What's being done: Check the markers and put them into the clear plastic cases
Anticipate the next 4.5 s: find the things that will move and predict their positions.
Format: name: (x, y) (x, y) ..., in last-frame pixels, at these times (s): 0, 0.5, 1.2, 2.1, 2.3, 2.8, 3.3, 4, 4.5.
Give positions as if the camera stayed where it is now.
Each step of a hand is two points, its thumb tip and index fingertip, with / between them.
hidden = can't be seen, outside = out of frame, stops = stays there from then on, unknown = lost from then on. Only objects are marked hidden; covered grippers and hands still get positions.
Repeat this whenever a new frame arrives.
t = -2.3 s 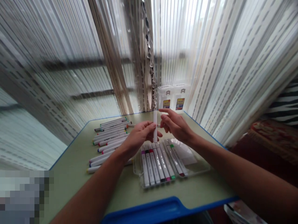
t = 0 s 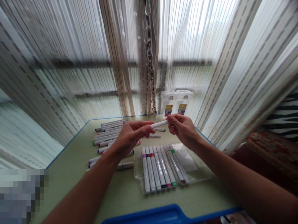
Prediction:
left hand: (153, 128)/(154, 125) (152, 127)/(150, 126) (155, 129)/(154, 128) (150, 124)/(152, 125) (147, 121)/(150, 123) (144, 119)/(146, 121) (143, 116)/(148, 118) (146, 121)/(150, 119) (151, 126)/(150, 125)
right hand: (167, 116)/(167, 121) (165, 119)/(164, 124) (160, 127)/(159, 128) (159, 128)/(158, 126) (161, 126)/(159, 125) (165, 124)/(159, 121) (166, 120)/(162, 119) (168, 117)/(167, 119) (164, 123)/(165, 124)

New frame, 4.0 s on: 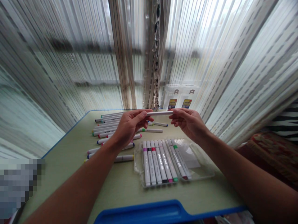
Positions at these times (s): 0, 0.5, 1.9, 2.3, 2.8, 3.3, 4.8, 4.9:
white marker with gray ends: (159, 113) (159, 118) (156, 118) (157, 116) (160, 113) (160, 113) (165, 116) (163, 116)
left hand: (150, 113)/(153, 112) (155, 119)/(153, 118) (144, 114)/(148, 115) (143, 112)/(148, 113) (149, 115)/(153, 113) (146, 114)/(150, 112) (158, 123)/(160, 118) (155, 121)/(157, 117)
right hand: (173, 110)/(172, 113) (168, 117)/(169, 118) (166, 118)/(164, 117) (170, 114)/(166, 114) (174, 108)/(171, 110) (175, 109)/(170, 109) (176, 108)/(174, 111) (176, 108)/(173, 111)

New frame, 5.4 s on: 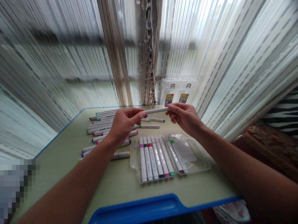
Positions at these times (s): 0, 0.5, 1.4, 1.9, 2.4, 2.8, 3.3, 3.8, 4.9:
white marker with gray ends: (156, 111) (155, 114) (158, 121) (158, 119) (157, 117) (155, 116) (154, 113) (154, 112) (156, 111)
left hand: (147, 114)/(147, 112) (150, 117)/(147, 116) (158, 125)/(161, 122) (152, 120)/(158, 118) (148, 117)/(152, 116) (145, 115)/(148, 114) (142, 114)/(146, 113) (144, 112)/(146, 112) (148, 112)/(149, 110)
right hand: (168, 105)/(166, 108) (163, 112)/(162, 111) (155, 125)/(160, 122) (157, 124)/(157, 120) (158, 119)/(157, 117) (160, 117)/(157, 115) (165, 115)/(160, 111) (166, 113)/(161, 111) (169, 108)/(167, 109)

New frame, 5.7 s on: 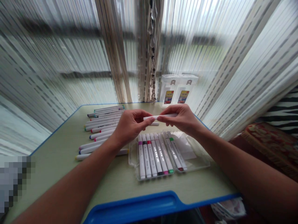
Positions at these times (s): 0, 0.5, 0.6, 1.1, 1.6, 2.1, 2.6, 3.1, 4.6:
white marker with gray ends: (159, 117) (157, 119) (156, 118) (154, 110) (154, 109) (154, 106) (157, 105) (157, 107) (154, 116)
left hand: (156, 120)/(154, 119) (160, 122)/(158, 121) (159, 119)/(156, 120) (148, 110)/(146, 113) (144, 106)/(144, 111) (141, 105)/(144, 106) (147, 110)/(150, 106) (146, 110)/(149, 109) (151, 112)/(153, 116)
right hand: (156, 120)/(159, 119) (155, 121)/(158, 120) (156, 120)/(158, 119) (163, 108)/(161, 109) (166, 106)/(161, 106) (169, 103)/(164, 103) (173, 101)/(168, 101) (170, 102)/(167, 104) (156, 117)/(158, 120)

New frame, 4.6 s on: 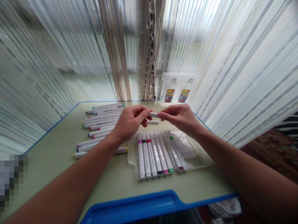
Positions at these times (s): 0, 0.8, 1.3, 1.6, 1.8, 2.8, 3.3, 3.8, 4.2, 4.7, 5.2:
white marker with gray ends: (155, 114) (151, 108) (151, 107) (154, 106) (155, 105) (156, 106) (156, 111) (160, 117) (159, 118) (156, 112) (154, 108)
left hand: (152, 111)/(154, 114) (139, 103)/(141, 106) (140, 103)/(140, 107) (143, 102)/(143, 106) (145, 103)/(146, 106) (145, 107)/(147, 106) (152, 112)/(148, 112) (159, 123)/(156, 119) (158, 123)/(158, 120) (153, 115)/(152, 111) (150, 111)/(147, 107)
right hand: (157, 115)/(159, 119) (164, 107)/(159, 108) (163, 111)/(159, 106) (166, 105)/(163, 104) (168, 103)/(165, 103) (168, 104)/(167, 105) (161, 111)/(164, 112) (155, 118)/(161, 118) (155, 121)/(161, 121) (162, 110)/(160, 113) (166, 105)/(161, 107)

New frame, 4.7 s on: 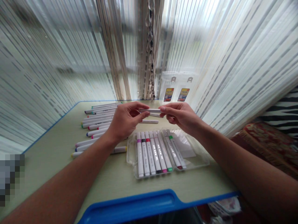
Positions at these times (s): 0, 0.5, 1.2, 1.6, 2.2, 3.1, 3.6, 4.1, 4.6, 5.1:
white marker with gray ends: (155, 111) (153, 107) (149, 105) (146, 107) (147, 108) (148, 111) (157, 123) (151, 117) (158, 118) (158, 119)
left hand: (152, 114)/(150, 110) (149, 110)/(145, 106) (140, 102)/(139, 101) (143, 104)/(140, 99) (159, 116)/(151, 106) (147, 99)/(150, 105) (160, 111)/(157, 117) (154, 107)/(155, 109) (166, 125)/(164, 117) (165, 127)/(164, 118)
right hand: (161, 109)/(159, 112) (165, 104)/(160, 106) (162, 106)/(158, 107) (156, 115)/(155, 118) (151, 124)/(153, 127) (151, 132)/(153, 131) (153, 118)/(156, 128) (151, 129)/(152, 129) (155, 123)/(151, 116) (155, 125)/(151, 117)

